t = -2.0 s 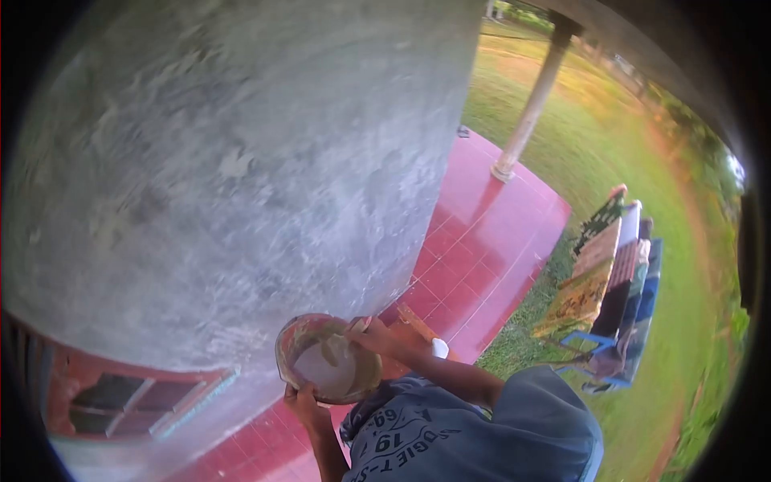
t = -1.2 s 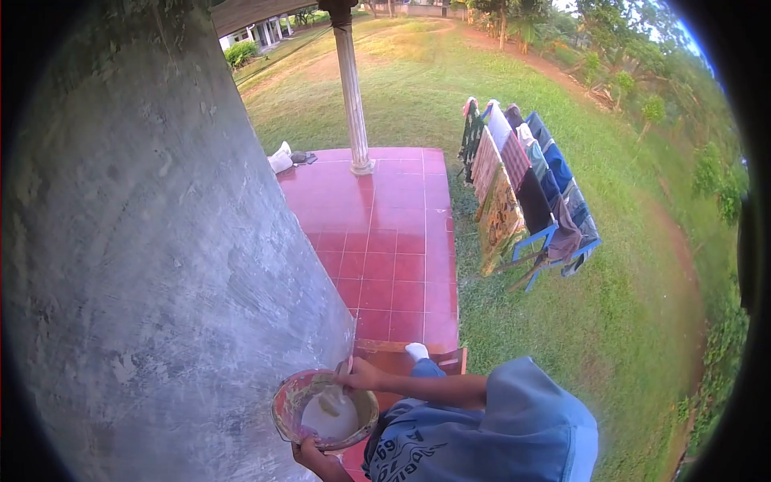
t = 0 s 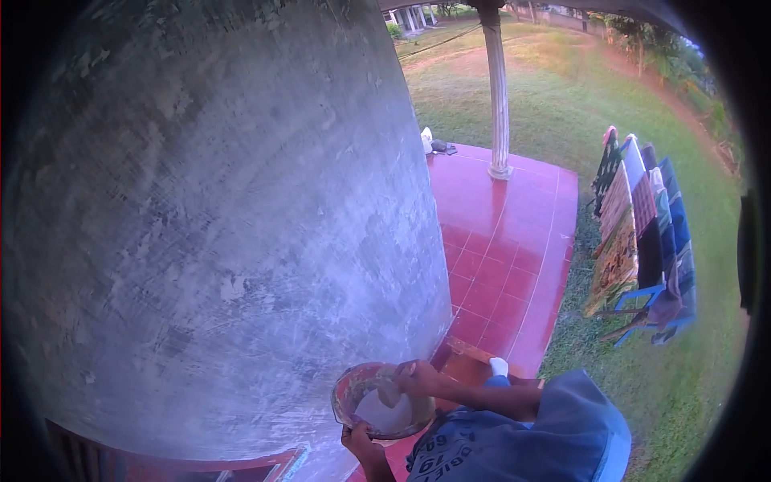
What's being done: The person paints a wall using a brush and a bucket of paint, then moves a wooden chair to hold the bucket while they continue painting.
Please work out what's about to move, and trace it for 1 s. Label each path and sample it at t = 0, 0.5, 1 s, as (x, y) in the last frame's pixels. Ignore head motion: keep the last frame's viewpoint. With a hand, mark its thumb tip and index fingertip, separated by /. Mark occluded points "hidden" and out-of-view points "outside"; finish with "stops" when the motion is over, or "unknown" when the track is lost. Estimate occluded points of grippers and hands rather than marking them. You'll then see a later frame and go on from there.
paint-stained plastic bucket: (382, 401) (388, 397) (398, 389)
paintbrush: (394, 386) (409, 378) (418, 369)
left hand: (366, 426)/(362, 417) (370, 421)/(366, 412) (382, 416)/(378, 408)
right hand: (397, 380)/(396, 377) (407, 376)/(407, 373) (419, 359)/(419, 365)

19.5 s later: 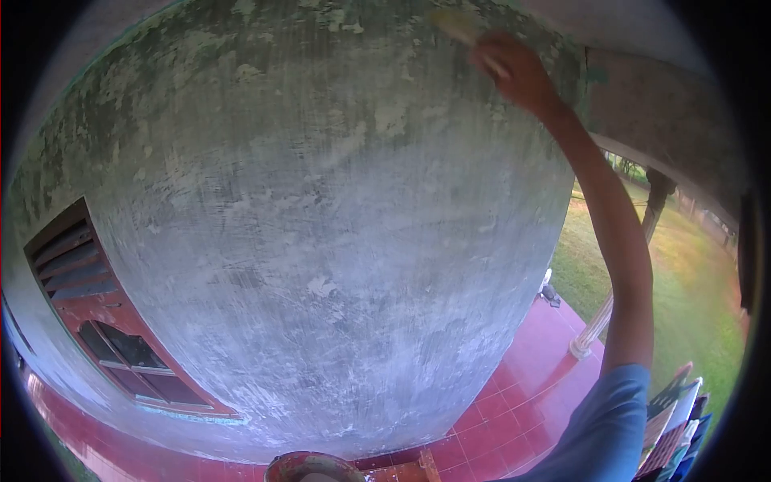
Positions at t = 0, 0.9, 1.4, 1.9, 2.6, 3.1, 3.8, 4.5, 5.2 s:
paint-stained plastic bucket: hidden hidden outside outside (352, 462) (365, 457) (352, 464) (365, 464) (342, 460)
paintbrush: hidden hidden (480, 142) (484, 325) (464, 443) (417, 443) (341, 462) (337, 463) (320, 453)

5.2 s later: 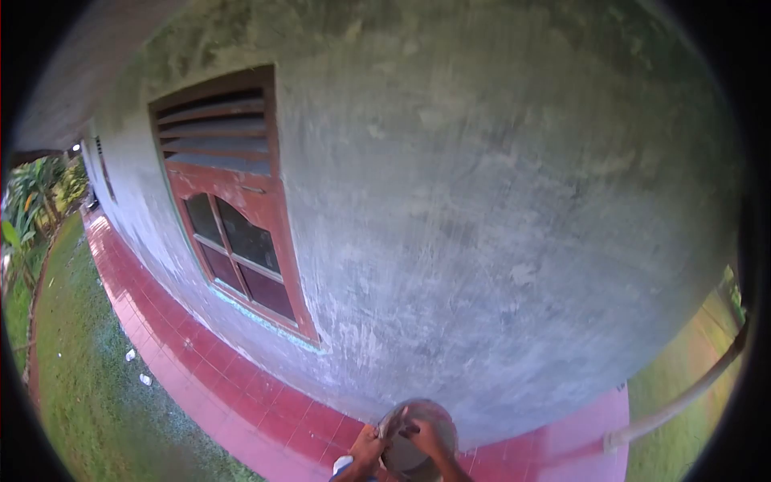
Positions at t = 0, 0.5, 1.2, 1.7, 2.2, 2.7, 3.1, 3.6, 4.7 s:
paint-stained plastic bucket: (417, 440) (388, 416) (382, 414) (392, 420) (401, 442) (402, 447) (377, 438) (371, 438) (382, 472)
paintbrush: (398, 423) (396, 408) (391, 402) (401, 411) (411, 435) (412, 446) (382, 437) (373, 439) (388, 472)
wooden armchair: (427, 473) (427, 473) (427, 473) (427, 473) (427, 473) (427, 473) outside outside outside
left hand: (386, 444)/(389, 435) (359, 416)/(364, 410) (353, 407)/(358, 401) (367, 413)/(370, 408) (378, 431)/(384, 423) (387, 432)/(398, 428) (367, 424)/(373, 420) (363, 419)/(366, 419) (373, 460)/(379, 459)
right hand: (400, 432)/(405, 424) (394, 413)/(402, 405) outside outside outside outside outside outside (354, 462)/(348, 467)

